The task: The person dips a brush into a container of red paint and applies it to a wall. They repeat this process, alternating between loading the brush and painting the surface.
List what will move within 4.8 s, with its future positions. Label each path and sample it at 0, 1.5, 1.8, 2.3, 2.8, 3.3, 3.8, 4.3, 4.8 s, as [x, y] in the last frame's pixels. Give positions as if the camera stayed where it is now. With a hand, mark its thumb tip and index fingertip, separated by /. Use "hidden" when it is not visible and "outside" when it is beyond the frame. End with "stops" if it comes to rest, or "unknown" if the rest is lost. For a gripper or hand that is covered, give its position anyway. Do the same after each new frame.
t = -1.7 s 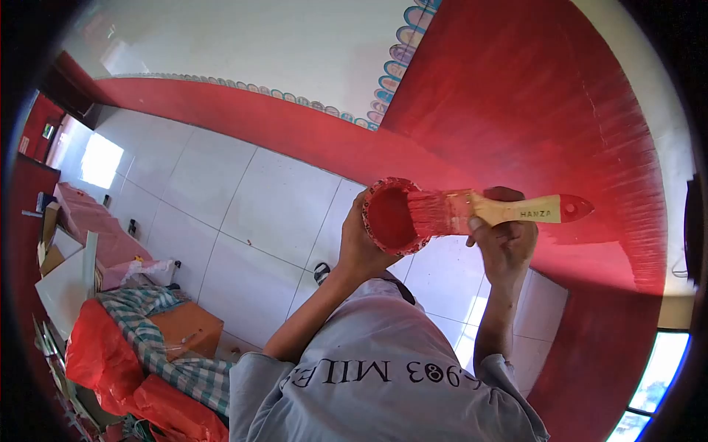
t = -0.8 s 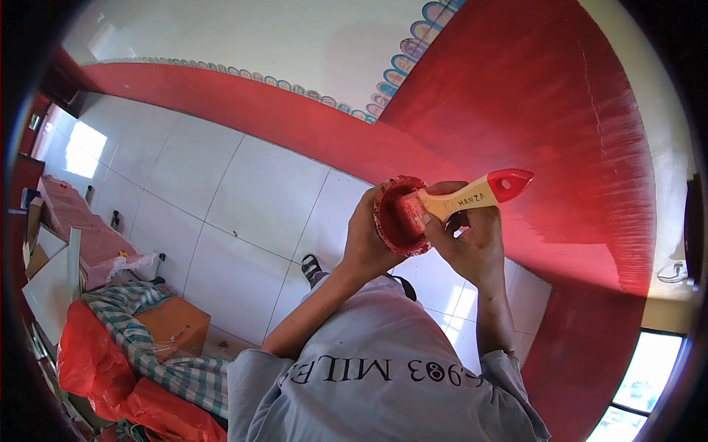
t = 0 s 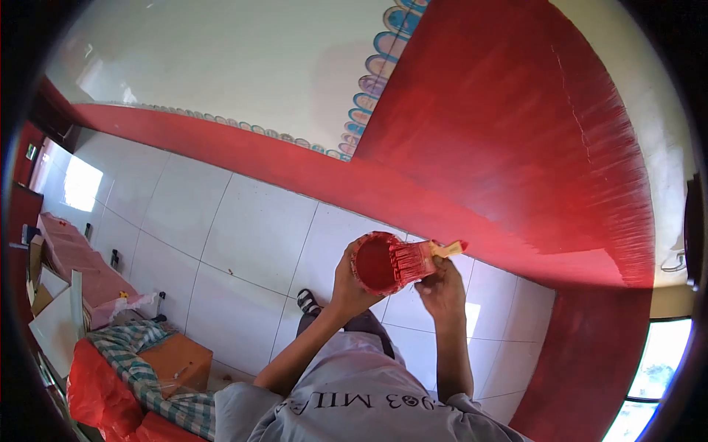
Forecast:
wooden paintbrush with red tip: [429, 255] [454, 137] [389, 190] [412, 168] [417, 156] [424, 158] [426, 168] [423, 173] [441, 174]
small cup of red paint: [378, 263] [350, 232] [349, 232] [350, 227] [350, 230] [350, 231] [351, 234] [355, 237] [357, 238]
left hand: [402, 283]/[373, 240] [360, 243]/[348, 224] [359, 243]/[348, 225] [358, 239]/[348, 220] [358, 242]/[349, 222] [358, 243]/[350, 224] [358, 246]/[352, 227] [361, 249]/[356, 230] [362, 250]/[358, 231]
right hand: [437, 258]/[428, 244] [438, 135]/[440, 130] [392, 189]/[384, 187] [416, 166]/[407, 163] [417, 154]/[412, 151] [414, 152]/[409, 150] [414, 160]/[409, 158] [412, 167]/[410, 162] [427, 167]/[427, 163]

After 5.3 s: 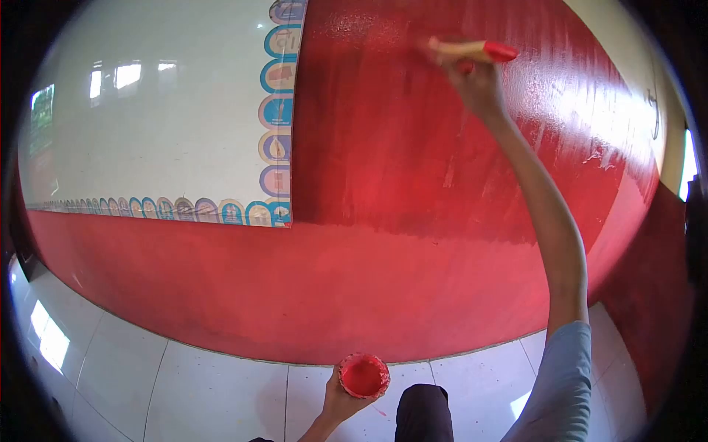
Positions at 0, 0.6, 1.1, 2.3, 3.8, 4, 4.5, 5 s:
wooden paintbrush with red tip: [462, 51] outside [386, 136] [331, 61] [341, 27] [316, 122] [348, 20] [349, 59]
small cup of red paint: [363, 376] [361, 376] [359, 379] [349, 380] [355, 378] [359, 378] stops
left hand: [385, 394]/[362, 361] [382, 393]/[357, 360] [379, 395]/[355, 361] [371, 399]/[344, 365] [374, 400]/[353, 361] [376, 401]/[354, 362] unknown
right hand: [444, 57]/[439, 50] [434, 9]/outside [382, 148]/[366, 141] [324, 77]/[310, 72] [324, 41]/[315, 33] [314, 120]/[298, 110] [333, 38]/[320, 32] [335, 76]/[324, 72]

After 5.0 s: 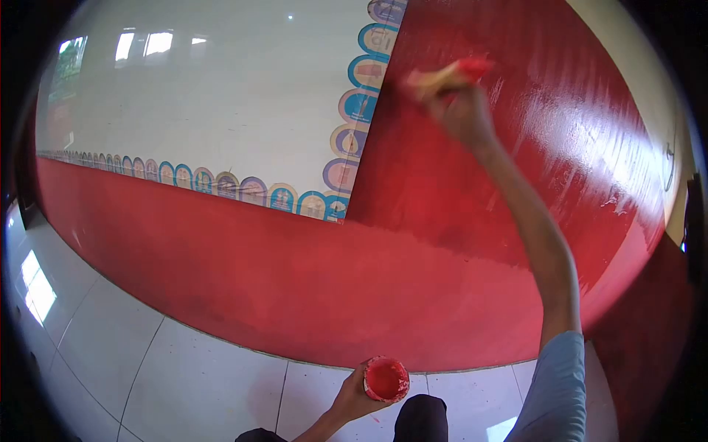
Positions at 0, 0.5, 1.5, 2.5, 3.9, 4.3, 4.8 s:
wooden paintbrush with red tip: [442, 77] [441, 128] [435, 164] [522, 64] [458, 335] [449, 353] [421, 358]
small cup of red paint: [386, 380] [384, 377] [375, 379] [381, 401] [395, 395] [401, 389] [392, 385]
left hand: [400, 400]/[385, 362] [398, 399]/[384, 362] [396, 401]/[368, 362] [408, 417]/[367, 384] [416, 398]/[390, 380] [425, 395]/[388, 373] [417, 391]/[380, 369]
right hand: [426, 89]/[417, 83] [428, 146]/[417, 131] [441, 163]/[425, 153] [511, 70]/[509, 61] [449, 342]/[449, 326] [434, 367]/[431, 354] [410, 375]/[404, 363]

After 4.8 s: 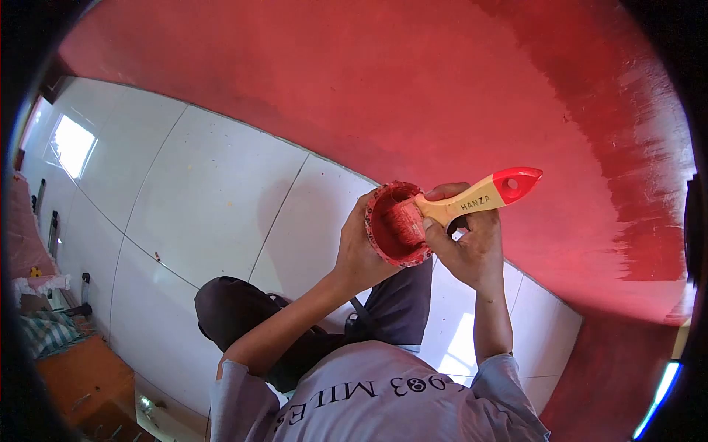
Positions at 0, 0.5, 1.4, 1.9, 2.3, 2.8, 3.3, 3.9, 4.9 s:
wooden paintbrush with red tip: [459, 206] [455, 201] [489, 219] [572, 187] hidden hidden hidden hidden hidden
small cup of red paint: [399, 224] [394, 223] [402, 230] [353, 224] [308, 215] [315, 226] [317, 228] [335, 241] [332, 241]
left hand: [428, 250]/[394, 191] [424, 247]/[388, 190] [427, 250]/[404, 200] [376, 254]/[343, 196] [342, 246]/[298, 189] [352, 261]/[303, 194] [348, 266]/[305, 201] [309, 219]/[344, 217] [357, 274]/[321, 214]
right hand: [430, 223]/[431, 199] [426, 220]/[428, 196] [470, 222]/[474, 202] [569, 191]/[560, 172] unknown

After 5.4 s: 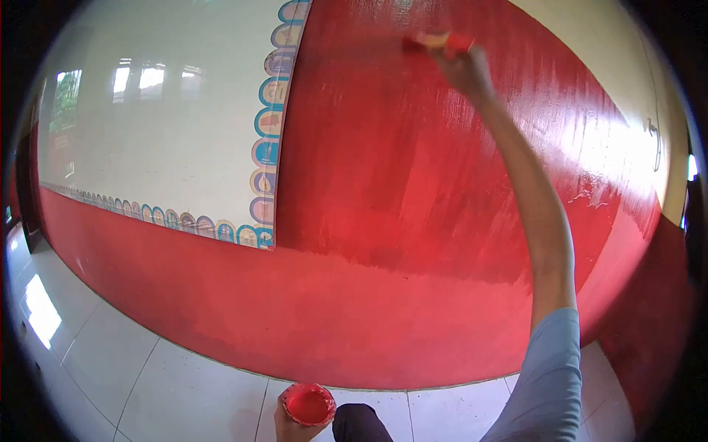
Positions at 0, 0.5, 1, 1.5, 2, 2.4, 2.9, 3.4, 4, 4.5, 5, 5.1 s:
wooden paintbrush with red tip: [437, 42] [430, 14] [420, 16] [385, 143] [358, 283] [425, 166] [492, 119] [502, 144] [518, 142] [492, 229] [473, 289] [494, 238]
small cup of red paint: [309, 406] [307, 406] [309, 405] [317, 402] [321, 404] stops
left hand: [335, 423]/[298, 390] [336, 424]/[300, 391] [337, 423]/[300, 390] [342, 417]/[307, 387] [346, 419]/[310, 389] [346, 417]/[312, 387] [346, 421]/[311, 391] [345, 423]/[309, 390] [341, 421]/[307, 392] [341, 421]/[308, 392] [348, 422]/[309, 392] [349, 421]/[311, 391]
right hand: [434, 50]/[428, 44] [412, 32]/[406, 21] [403, 36]/[399, 29] [382, 158]/[377, 152] [364, 273]/[347, 269] [422, 171]/[412, 160] [469, 133]/[464, 125] [480, 162]/[475, 152] [502, 159]/[496, 148] [488, 235]/[483, 223] [472, 279]/[465, 272] [487, 244]/[482, 232]

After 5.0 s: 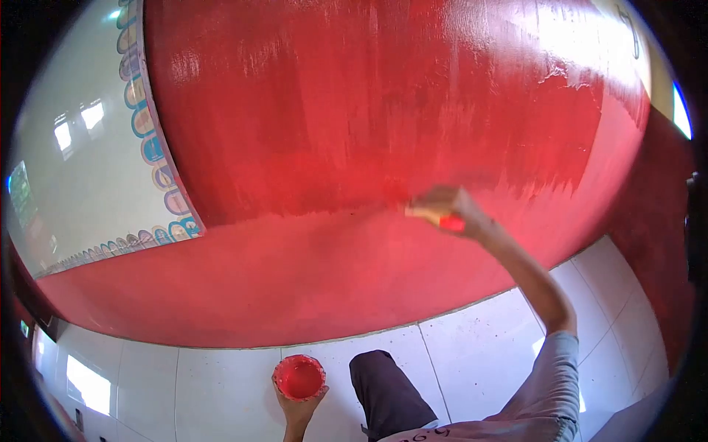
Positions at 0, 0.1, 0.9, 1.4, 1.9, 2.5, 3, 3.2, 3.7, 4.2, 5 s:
wooden paintbrush with red tip: [427, 214] [433, 144] [456, 94] [490, 81] [337, 298] hidden hidden hidden hidden hidden [470, 79]
small cup of red paint: [299, 378] [300, 377] [308, 377] [305, 375] [291, 367] [303, 396] hidden hidden hidden hidden [585, 369]
left hand: [330, 389]/[285, 365] [330, 389]/[286, 364] [335, 391]/[295, 365] [333, 388]/[292, 359] [318, 376]/[278, 352] [340, 425]/[276, 399] unknown
right hand: [424, 202]/[409, 195] [427, 154]/[412, 141] [447, 101]/[437, 82] [462, 93]/[462, 80] [330, 299]/[320, 283] unknown

